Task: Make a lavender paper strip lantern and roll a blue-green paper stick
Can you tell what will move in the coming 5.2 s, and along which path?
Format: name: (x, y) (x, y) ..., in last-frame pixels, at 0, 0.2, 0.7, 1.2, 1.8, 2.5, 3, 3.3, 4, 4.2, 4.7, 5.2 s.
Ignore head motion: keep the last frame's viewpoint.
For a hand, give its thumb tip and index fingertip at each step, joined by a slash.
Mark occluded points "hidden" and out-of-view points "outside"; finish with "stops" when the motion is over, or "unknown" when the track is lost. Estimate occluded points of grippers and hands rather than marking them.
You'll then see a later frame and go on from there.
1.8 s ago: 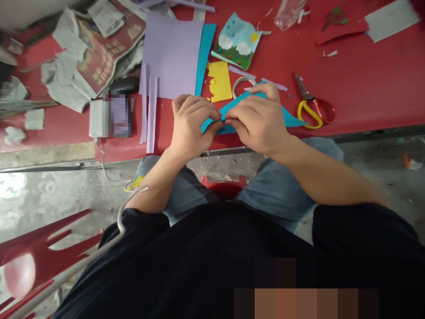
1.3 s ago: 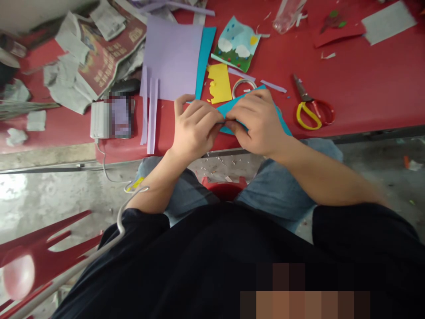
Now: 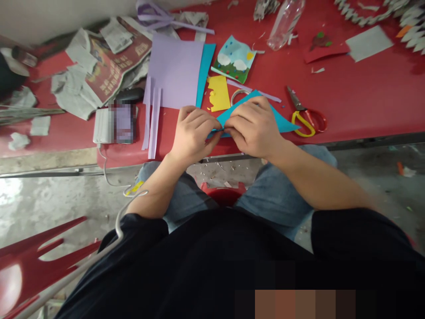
blue-green paper sheet: (244, 113) (244, 114) (243, 115) (241, 113) (240, 113) (236, 113) (234, 112) (234, 112) (232, 111) stops

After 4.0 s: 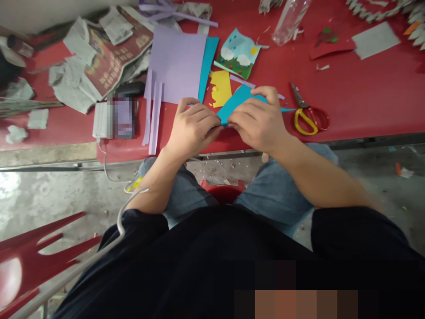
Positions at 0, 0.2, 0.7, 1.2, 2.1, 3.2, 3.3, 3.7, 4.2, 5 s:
left hand: (224, 126)/(218, 128) (223, 125)/(218, 127) (223, 126)/(218, 126) (221, 127)/(222, 128) (223, 128)/(219, 130) (223, 127)/(217, 129) (223, 127)/(217, 126) (221, 124)/(214, 127) (220, 122)/(215, 124) (217, 121)/(214, 122)

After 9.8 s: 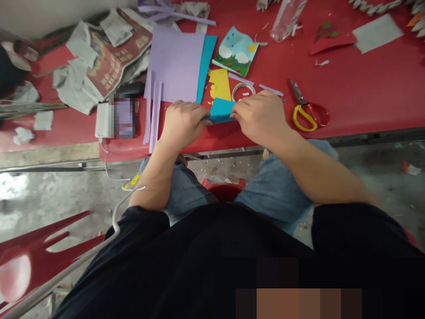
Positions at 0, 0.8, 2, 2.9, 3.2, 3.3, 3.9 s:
blue-green paper sheet: (220, 113) (220, 112) (223, 117) (222, 113) (222, 116) (222, 115) (216, 102)
left hand: (211, 119)/(208, 118) (210, 118)/(206, 118) (211, 116)/(208, 115) (210, 111)/(205, 114) (210, 112)/(206, 113) (211, 111)/(205, 114) (192, 102)/(186, 108)
right hand: (231, 111)/(234, 117) (232, 111)/(229, 112) (237, 106)/(233, 114) (234, 108)/(230, 109) (233, 107)/(230, 109) (234, 107)/(229, 110) (295, 57)/(275, 53)

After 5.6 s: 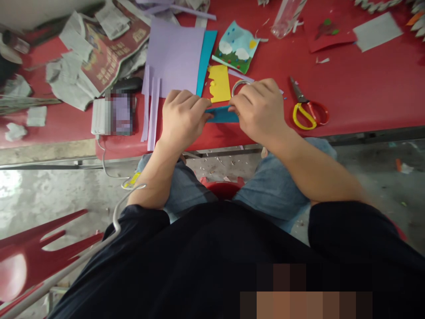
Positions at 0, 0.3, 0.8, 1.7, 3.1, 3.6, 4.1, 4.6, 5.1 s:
left hand: (211, 112)/(207, 109) (211, 113)/(205, 114) (210, 112)/(207, 112) (207, 110)/(210, 109) (211, 112)/(207, 112) (209, 115)/(210, 113) (210, 114)/(209, 115) (210, 116)/(210, 116) (201, 113)/(201, 112)

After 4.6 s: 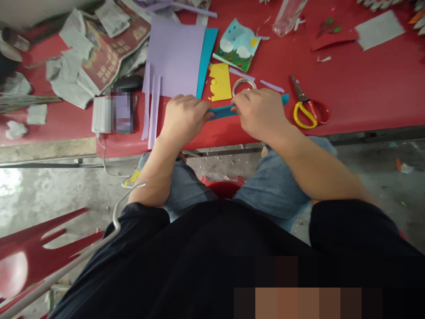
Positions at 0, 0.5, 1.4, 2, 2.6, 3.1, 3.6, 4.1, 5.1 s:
blue-green paper sheet: (223, 112) (221, 109) (251, 68) (254, 63) (247, 69) (251, 76) (250, 81) (231, 80) (220, 66)
left hand: (211, 114)/(211, 114) (202, 111)/(201, 110) (227, 112)/(228, 123) (229, 116)/(235, 123) (214, 132)/(224, 126) (213, 133)/(229, 126) (230, 107)/(229, 118) (218, 97)/(214, 114) (185, 84)/(176, 110)
right hand: (233, 104)/(233, 107) (240, 99)/(237, 105) (232, 103)/(223, 104) (238, 91)/(233, 102) (235, 93)/(233, 102) (234, 90)/(241, 103) (232, 89)/(244, 104) (224, 101)/(236, 88) (252, 95)/(278, 32)

